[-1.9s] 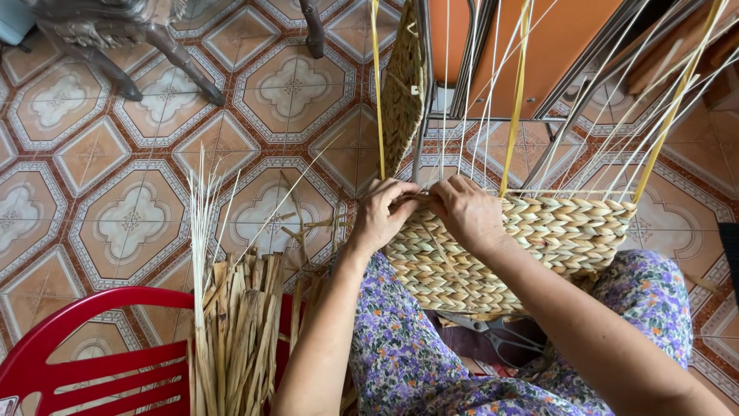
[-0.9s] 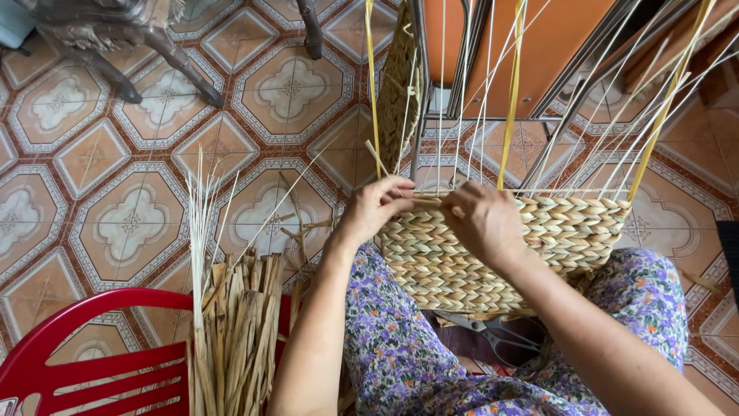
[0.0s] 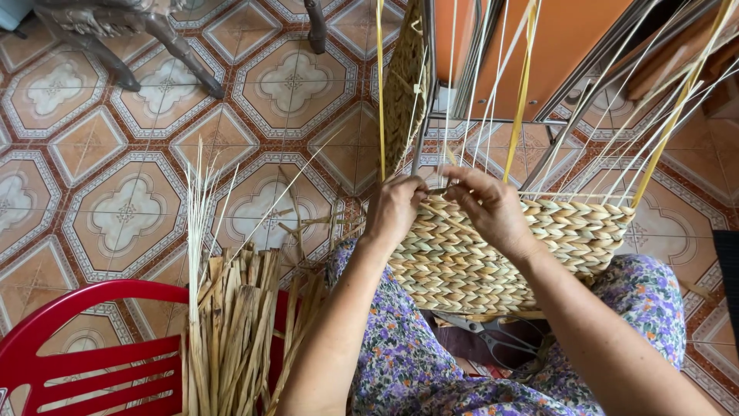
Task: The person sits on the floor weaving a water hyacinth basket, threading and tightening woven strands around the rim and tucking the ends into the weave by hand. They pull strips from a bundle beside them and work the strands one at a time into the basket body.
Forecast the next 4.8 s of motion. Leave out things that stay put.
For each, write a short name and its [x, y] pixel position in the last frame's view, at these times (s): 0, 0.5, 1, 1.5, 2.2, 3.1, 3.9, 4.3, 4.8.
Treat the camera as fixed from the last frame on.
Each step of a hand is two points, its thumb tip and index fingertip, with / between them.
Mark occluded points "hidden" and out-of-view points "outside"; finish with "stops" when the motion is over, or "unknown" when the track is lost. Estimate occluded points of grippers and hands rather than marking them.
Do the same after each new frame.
short tan hyacinth strand: [445, 183] [446, 216] [445, 214] [445, 219] [447, 222] [453, 228] [453, 228] [453, 228] hidden
long pale tapered hyacinth strip: hidden hidden hidden hidden [289, 294] [323, 277] [702, 264] [694, 274] [548, 239]
left hand: [419, 189]/[424, 188] [426, 183]/[426, 187] [424, 201]/[419, 191] [292, 264]/[289, 258] [288, 318]/[287, 293] [317, 294]/[319, 287] [216, 366]/[218, 374] [393, 227]/[393, 219] [410, 205]/[406, 203]
right hand: [449, 192]/[435, 179] [464, 198]/[482, 198] [463, 214]/[476, 205] [480, 242]/[487, 229] [492, 255]/[490, 251] [397, 274]/[386, 258] [707, 205]/[692, 206] [609, 208]/[608, 192] [434, 199]/[440, 195]

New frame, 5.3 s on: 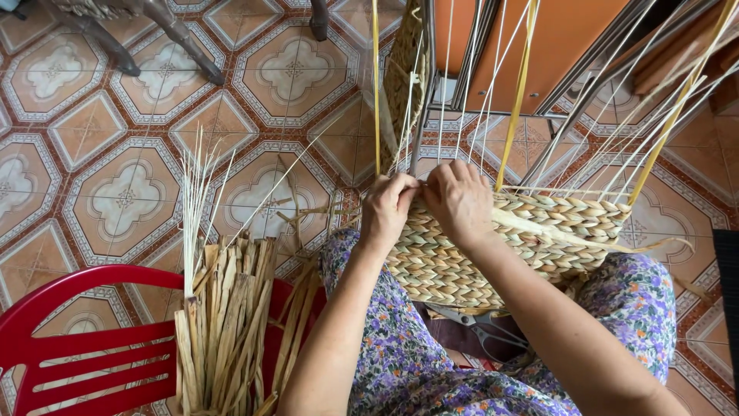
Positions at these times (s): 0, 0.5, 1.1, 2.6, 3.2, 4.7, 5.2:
long pale tapered hyacinth strip: [543, 230] [549, 238] [565, 252] [547, 247] [570, 163] [580, 238] [555, 226]
left hand: [412, 187]/[410, 186] [415, 183]/[414, 182] [419, 188]/[424, 186] [429, 181]/[426, 182] [433, 184]/[433, 182] [442, 187]/[450, 185] [447, 177]/[444, 176]
right hand: [424, 189]/[440, 186] [437, 215]/[444, 216] [439, 193]/[445, 158] [453, 226]/[464, 218] [473, 189]/[464, 169] [492, 205]/[517, 203] [467, 216]/[474, 213]

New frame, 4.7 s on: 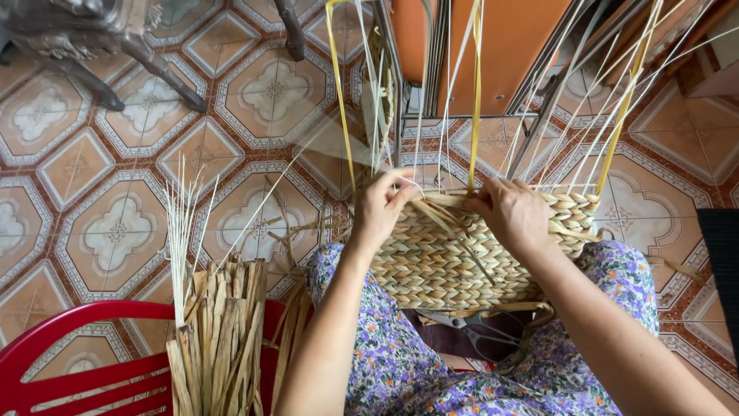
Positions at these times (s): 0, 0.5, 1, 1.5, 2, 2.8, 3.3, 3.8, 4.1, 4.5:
long pale tapered hyacinth strip: [554, 228] [528, 218] [526, 226] [528, 230] [460, 210] [450, 206] [462, 211] [477, 218] [467, 220] [459, 215]
long broad tan hyacinth strip: hidden hidden hidden hidden hidden hidden hidden [229, 307] [283, 280] [377, 319]
left hand: [416, 189]/[423, 187] [420, 180]/[418, 179] [427, 189]/[423, 187] [433, 185]/[435, 193] [437, 194]/[436, 175] [386, 194]/[379, 188] [357, 257]/[355, 247] [243, 325]/[236, 324] [279, 286]/[281, 283] [453, 267]/[450, 262]
right hand: [467, 203]/[491, 199] [441, 216]/[449, 213] [446, 192]/[440, 190] [449, 215]/[447, 204] [454, 200]/[473, 195] [458, 197]/[474, 196] [474, 201]/[484, 195] [515, 219]/[520, 218] [507, 211]/[508, 208] [491, 247]/[486, 246]

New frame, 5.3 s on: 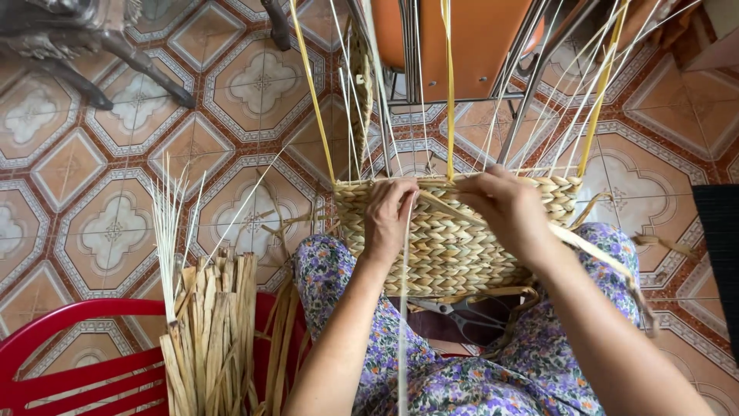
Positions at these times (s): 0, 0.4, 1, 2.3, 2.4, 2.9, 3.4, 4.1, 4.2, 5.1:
dark metal scissors: [454, 313] [454, 313] [454, 313] [454, 313] [454, 313] [454, 313] [454, 313] [451, 301] [450, 302] [488, 266]
long pale tapered hyacinth strip: [456, 210] [442, 207] [426, 203] [564, 133] [564, 131] [525, 211] [499, 180] [493, 172] stops
long broad tan hyacinth strip: [554, 231] [533, 205] [510, 195] [515, 181] [522, 191] [495, 230] [503, 220] [476, 258] [469, 267] [472, 277]
left hand: [418, 191]/[414, 188] [413, 196]/[412, 195] [417, 176]/[418, 175] [426, 178]/[425, 177] [427, 176]/[426, 180] [428, 184]/[435, 180] [409, 180]/[405, 177] [428, 158]/[426, 157] [430, 161]/[427, 159] [434, 190]/[431, 183]
right hand: [461, 199]/[459, 188] [416, 186]/[427, 178] [438, 213]/[447, 208] [503, 172]/[488, 141] [475, 202]/[462, 159] [482, 210]/[485, 176] [542, 193]/[563, 191] [474, 299]/[461, 304] [497, 309]/[486, 286] [485, 282]/[493, 251]

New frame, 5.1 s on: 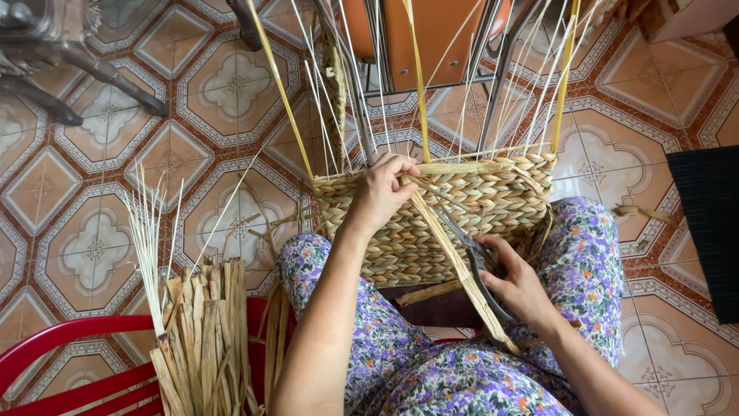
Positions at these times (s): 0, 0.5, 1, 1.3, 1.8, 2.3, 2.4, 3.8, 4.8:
dark metal scissors: [475, 257] [459, 248] [451, 234] [448, 227] [447, 228] [480, 267] [493, 290] [457, 306] [457, 306]
long broad tan hyacinth strip: [460, 268] [453, 272] [445, 272] [444, 272] [443, 269] [458, 264] [461, 268] [511, 275] [513, 91]
left hand: [415, 185]/[412, 178] [415, 175]/[409, 177] [414, 180]/[411, 179] [413, 180]/[410, 178] [411, 168]/[405, 154] [410, 166]/[410, 161] [410, 165]/[411, 161] [405, 164]/[405, 164] [415, 169]/[411, 169]
right hand: [473, 272]/[479, 241] [458, 266]/[465, 236] [450, 257]/[459, 226] [445, 248]/[458, 218] [445, 247]/[456, 220] [484, 281]/[488, 253] [483, 297]/[486, 271] [430, 184]/[428, 171] [469, 181]/[477, 176]

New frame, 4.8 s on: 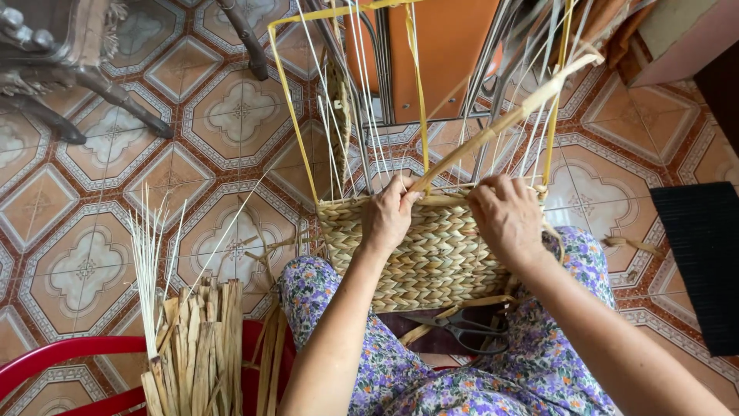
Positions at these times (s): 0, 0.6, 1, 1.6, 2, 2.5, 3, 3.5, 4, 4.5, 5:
long broad tan hyacinth strip: [508, 119] [486, 147] [482, 124] [491, 141] [483, 121] [446, 105] [434, 127] [383, 204] [482, 166] hidden hidden
left hand: [415, 190]/[411, 190] [418, 210]/[416, 208] [420, 212]/[415, 206] [420, 202]/[413, 204] [425, 205]/[414, 204] [423, 201]/[409, 197] [416, 198]/[407, 196] [414, 200]/[407, 197] [416, 196]/[408, 195] [416, 194]/[411, 187] [429, 196]/[429, 192]
right hand: [468, 203]/[474, 198] [421, 190]/[420, 188] [420, 194]/[427, 190] [419, 157]/[416, 157] [426, 196]/[420, 190] [429, 191]/[423, 191] [430, 191]/[418, 191] [428, 186]/[424, 184] [490, 130]/[487, 123] [436, 180]/[435, 180] [443, 181]/[445, 186]

